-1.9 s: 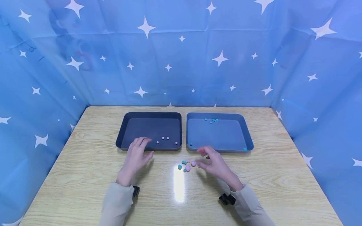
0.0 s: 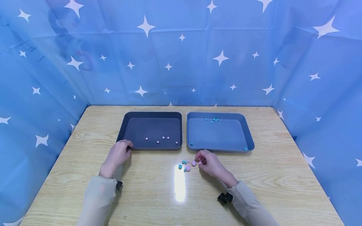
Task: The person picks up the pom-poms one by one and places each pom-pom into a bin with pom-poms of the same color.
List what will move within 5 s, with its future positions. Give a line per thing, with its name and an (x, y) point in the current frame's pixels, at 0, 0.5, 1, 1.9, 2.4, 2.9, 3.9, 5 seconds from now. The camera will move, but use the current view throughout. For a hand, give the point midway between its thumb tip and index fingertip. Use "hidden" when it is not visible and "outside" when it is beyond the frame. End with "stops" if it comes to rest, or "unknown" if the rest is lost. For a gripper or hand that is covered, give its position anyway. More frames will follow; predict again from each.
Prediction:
small pink pom-pom: (200, 163) (198, 157) (193, 151) (180, 142) (173, 138) (166, 134) (158, 123) (156, 123)
right hand: (203, 163) (201, 157) (196, 151) (184, 142) (176, 136) (169, 131) (161, 120) (159, 121)

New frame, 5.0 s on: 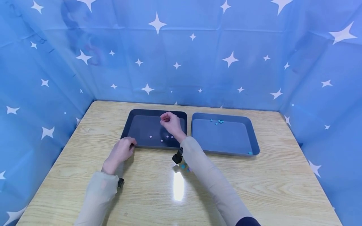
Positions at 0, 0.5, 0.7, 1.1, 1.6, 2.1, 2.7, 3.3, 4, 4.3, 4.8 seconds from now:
small pink pom-pom: (162, 122) (164, 139) stops
right hand: (165, 120) (166, 120) (168, 120) (170, 123) (174, 130) (179, 137) (187, 146) (197, 155) (199, 162) stops

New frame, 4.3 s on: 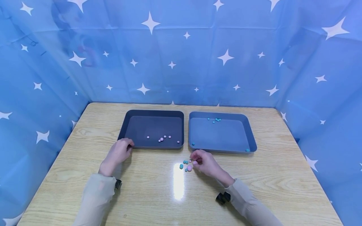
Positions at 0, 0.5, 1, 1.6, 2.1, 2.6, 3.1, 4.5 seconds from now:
large pink pom-pom: (195, 163) (195, 163) (193, 158) (187, 147) (180, 140) (174, 134) (169, 130) (158, 122)
right hand: (197, 162) (197, 162) (195, 157) (189, 145) (183, 138) (178, 132) (172, 128) (161, 119)

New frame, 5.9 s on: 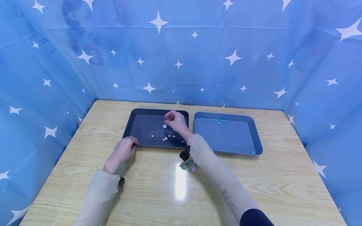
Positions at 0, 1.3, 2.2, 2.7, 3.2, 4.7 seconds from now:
large pink pom-pom: (193, 168) (193, 168) (193, 168) (193, 168) (193, 169) (188, 149)
right hand: (169, 119) (181, 137) (193, 155) (194, 165) (194, 169) (192, 148)

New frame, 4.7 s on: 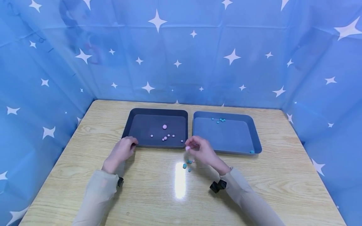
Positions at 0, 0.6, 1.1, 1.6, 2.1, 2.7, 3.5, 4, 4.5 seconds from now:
large pink pom-pom: (188, 148) (182, 135) (176, 128) (175, 124) (173, 126) stops
right hand: (191, 148) (184, 133) (180, 127) (178, 122) (179, 121) (182, 124) (189, 137) (194, 148) (196, 158)

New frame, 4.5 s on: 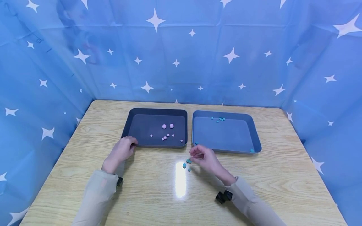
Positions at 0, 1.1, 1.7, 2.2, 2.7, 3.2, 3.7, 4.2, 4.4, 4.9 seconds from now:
tiny pink pom-pom: hidden (193, 162) (193, 162) (193, 162) (188, 154) (179, 142) (171, 134) (164, 130) (161, 128) (158, 127)
right hand: (195, 157) (195, 162) (196, 163) (197, 164) (193, 154) (183, 141) (174, 132) (167, 129) (164, 127) (162, 125)

